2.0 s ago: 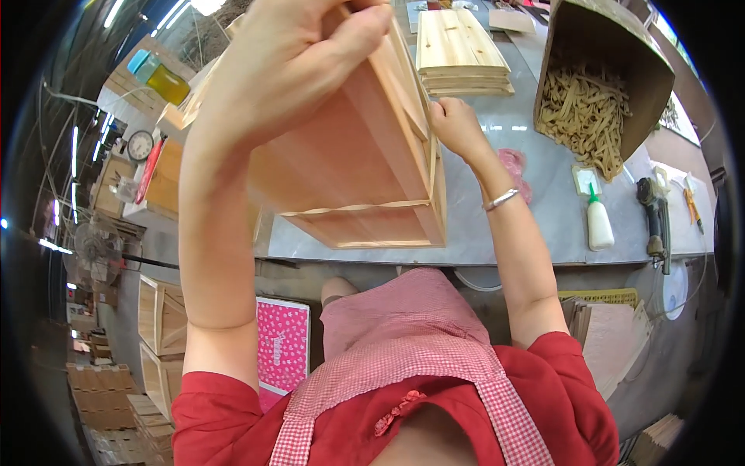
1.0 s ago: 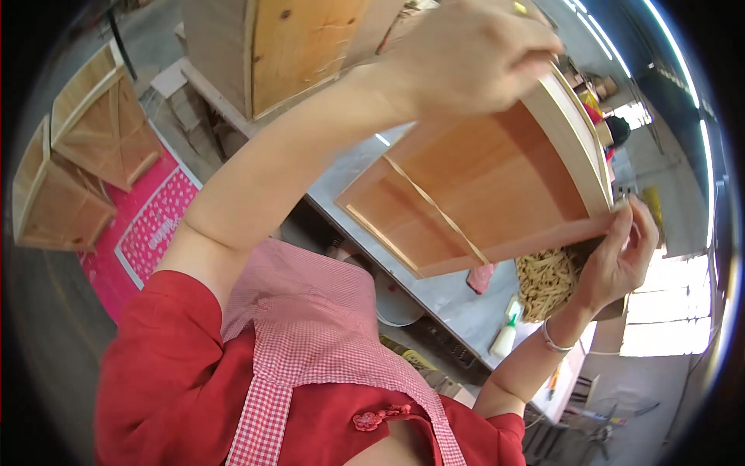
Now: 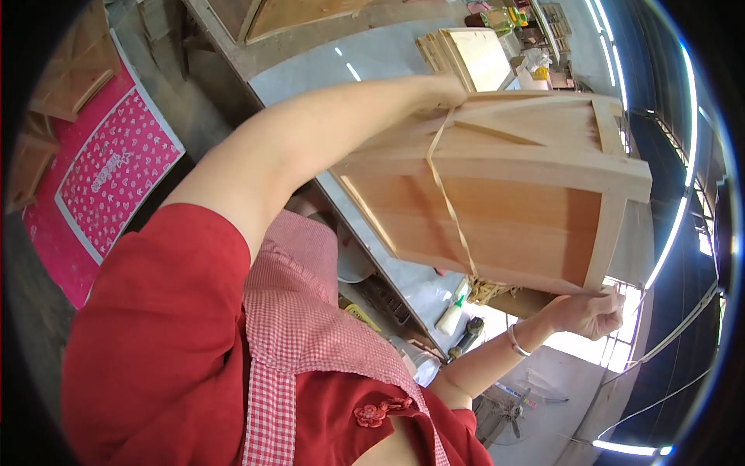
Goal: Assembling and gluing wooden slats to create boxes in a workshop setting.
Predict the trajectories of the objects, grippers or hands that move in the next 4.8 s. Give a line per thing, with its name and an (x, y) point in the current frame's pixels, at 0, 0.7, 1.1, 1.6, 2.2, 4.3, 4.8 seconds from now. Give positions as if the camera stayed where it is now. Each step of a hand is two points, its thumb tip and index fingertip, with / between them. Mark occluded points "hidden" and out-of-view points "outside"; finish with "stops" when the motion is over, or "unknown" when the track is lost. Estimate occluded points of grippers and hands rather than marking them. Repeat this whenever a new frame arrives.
tapered wooden box: (501, 192) (487, 187) (487, 205) (536, 203) (547, 191) (445, 126) (443, 122)
left hand: (464, 101)/(457, 102) (456, 108)/(433, 111) (616, 141)/(620, 121) (624, 197)/(642, 172) (603, 194)/(618, 179) (588, 34)/(557, 45) (588, 30)/(559, 43)
right hand: (622, 298)/(608, 296) (622, 280)/(609, 282) (621, 272)/(611, 269) (608, 308)/(602, 301) (587, 300)/(585, 303) (508, 240)/(505, 239) (487, 252)/(479, 256)

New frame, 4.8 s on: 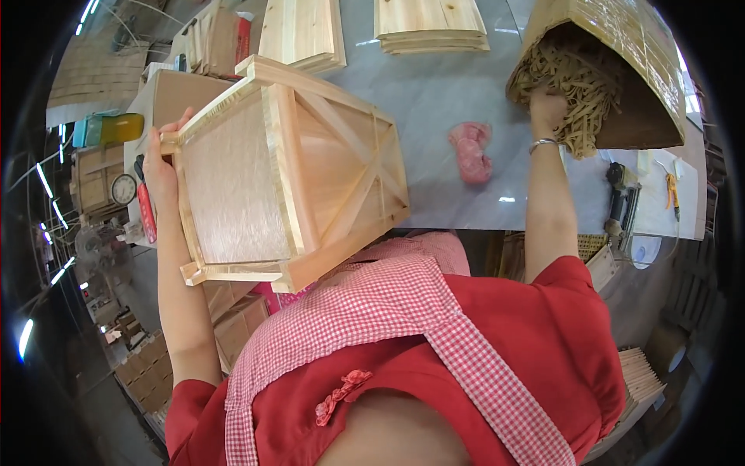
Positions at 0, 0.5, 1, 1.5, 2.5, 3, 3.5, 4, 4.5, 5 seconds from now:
tapered wooden box: (285, 175) (284, 150) (259, 176) (259, 176) (259, 176) (259, 176) (268, 177) (251, 162) (255, 172) (257, 174)
tan rubber band: hidden (466, 66) (191, 243) (209, 96) (270, 264) (274, 254) (286, 234) (267, 208) (271, 218) (293, 210)
left hand: (152, 131)/(183, 124) (165, 117)/(189, 102) (187, 264)/(192, 239) (171, 151)/(163, 159) (227, 272)/(204, 275) (175, 242)/(177, 206) (190, 184)/(197, 156) (176, 181)/(187, 161) (180, 209)/(194, 191) (153, 128)/(188, 114)
right hand: (541, 86)/(543, 97) (488, 45)/(486, 50) (199, 265)/(192, 253) (312, 32)/(360, 32) (347, 261)/(376, 264) (330, 219)/(328, 147) (290, 141)/(302, 93) (257, 100)/(259, 82) (265, 89)/(277, 78) (285, 238)/(293, 220)

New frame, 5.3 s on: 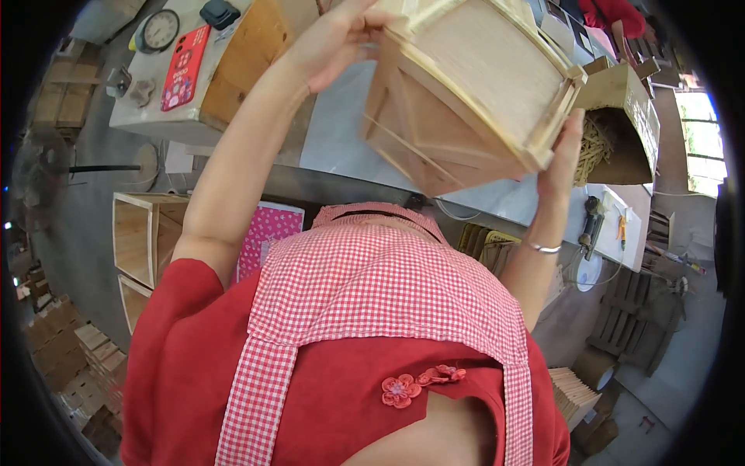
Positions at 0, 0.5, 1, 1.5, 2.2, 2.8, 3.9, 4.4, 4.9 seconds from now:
tapered wooden box: (466, 93) (465, 95) (472, 100) (463, 77) (428, 51) (460, 7) (441, 82) (408, 81) (403, 95)
tan rubber band: (460, 103) (488, 126) (500, 133) (461, 137) (441, 136) (420, 137) (379, 165) (346, 174) hidden
left hand: outside/(407, 26) (448, 18)/(439, 22) (450, 24)/(444, 7) (401, 18)/(404, 15) outside outside (374, 88)/(376, 93) (357, 27)/(378, 36) (344, 43)/(354, 41)
right hand: (578, 112)/(543, 102) (563, 102)/(554, 87) (569, 94)/(557, 79) (556, 94)/(539, 78) (509, 100)/(487, 92) (565, 104)/(533, 68) (386, 102)/(359, 67) (405, 97)/(369, 75) (410, 93)/(379, 71)

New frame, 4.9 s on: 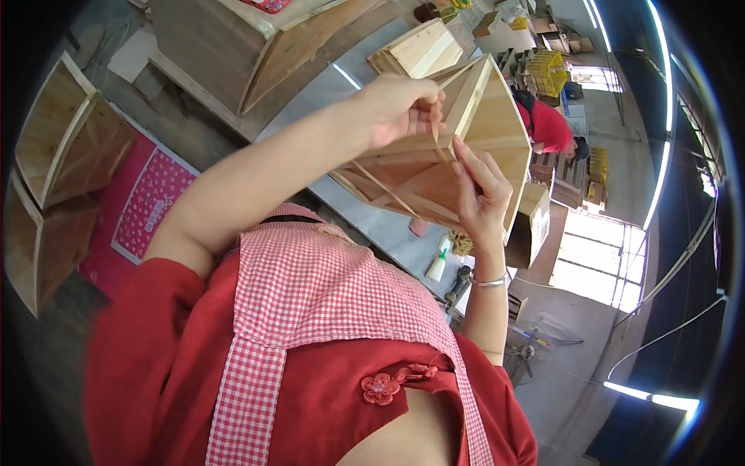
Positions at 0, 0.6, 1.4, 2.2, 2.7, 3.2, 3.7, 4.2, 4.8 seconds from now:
tapered wooden box: (442, 157) (441, 137) (468, 136) (428, 124) (448, 131) (443, 130) (452, 135) (445, 126) (445, 120)
pink cloth: (418, 226) (418, 226) (418, 226) (418, 226) (416, 212) (440, 202) (451, 216) (420, 232) (420, 232)
left hand: (441, 100)/(443, 101) (476, 58)/(474, 62) (488, 55)/(477, 63) (468, 28)/(455, 36) (479, 236)/(509, 218) (476, 227)/(507, 213) (468, 225)/(508, 216) (477, 230)/(508, 210) (480, 229)/(507, 209)
right hand: (457, 164)/(457, 141) (452, 167)/(453, 141) (449, 170)/(452, 144) (524, 146)/(517, 136) (426, 212)/(435, 206) (455, 225)/(463, 222) (475, 231)/(476, 231) (493, 199)/(481, 198) (498, 215)/(491, 219)

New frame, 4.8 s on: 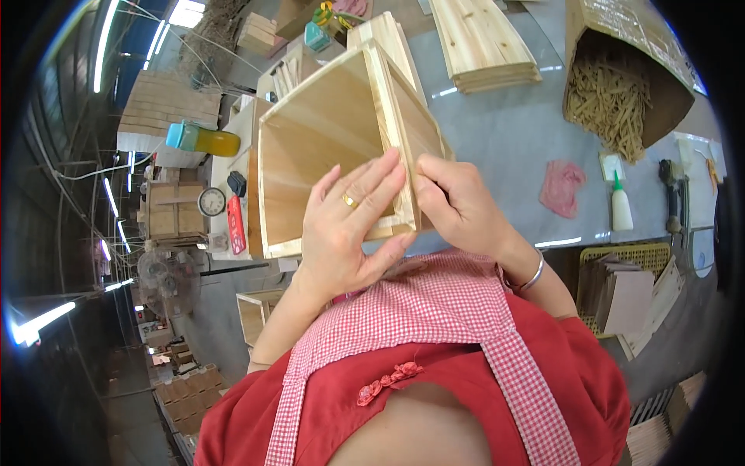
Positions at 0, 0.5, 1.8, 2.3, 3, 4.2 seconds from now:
tapered wooden box: (349, 151) (329, 161) (294, 379) (319, 392) (338, 384) (338, 384)
left hand: (404, 234)/(402, 170) (415, 240)/(404, 169) (303, 401)/(308, 395) (331, 414)/(333, 411) (377, 418)/(378, 416) (515, 301)/(518, 303)
right hand: (421, 180)/(429, 191) (403, 53)/(368, 46) (290, 343)/(269, 323) (319, 372)/(302, 359) (353, 319)/(355, 311) (480, 79)/(468, 71)

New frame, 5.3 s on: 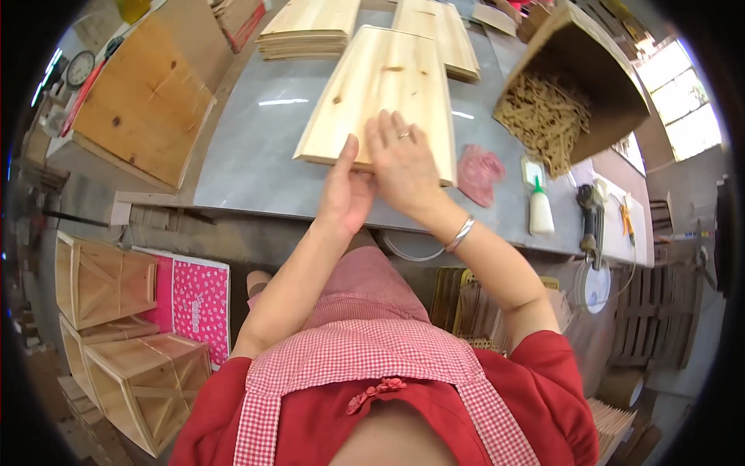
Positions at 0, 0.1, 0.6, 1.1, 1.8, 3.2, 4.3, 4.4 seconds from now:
pink cloth: (478, 174) (478, 174) (359, 165) (490, 162) (383, 118) (485, 150) stops
pair of tapered wooden panels: (382, 103) (382, 110) (279, 125) (292, 181) (232, 188) (318, 178) (315, 178) (324, 179)
left hand: (352, 142)/(366, 135) (353, 155)/(360, 148) (229, 229)/(241, 197) (240, 261)/(249, 239) (207, 299)/(215, 271) (267, 244)/(273, 238) (276, 251)/(285, 231) (287, 268)/(295, 236)
right hand: (382, 154)/(378, 121) (374, 187)/(373, 151) (345, 184)/(344, 159) (471, 162)/(479, 143) (371, 135)/(367, 113) (369, 103)/(377, 91) (463, 145)/(472, 132) (456, 154)/(463, 140)

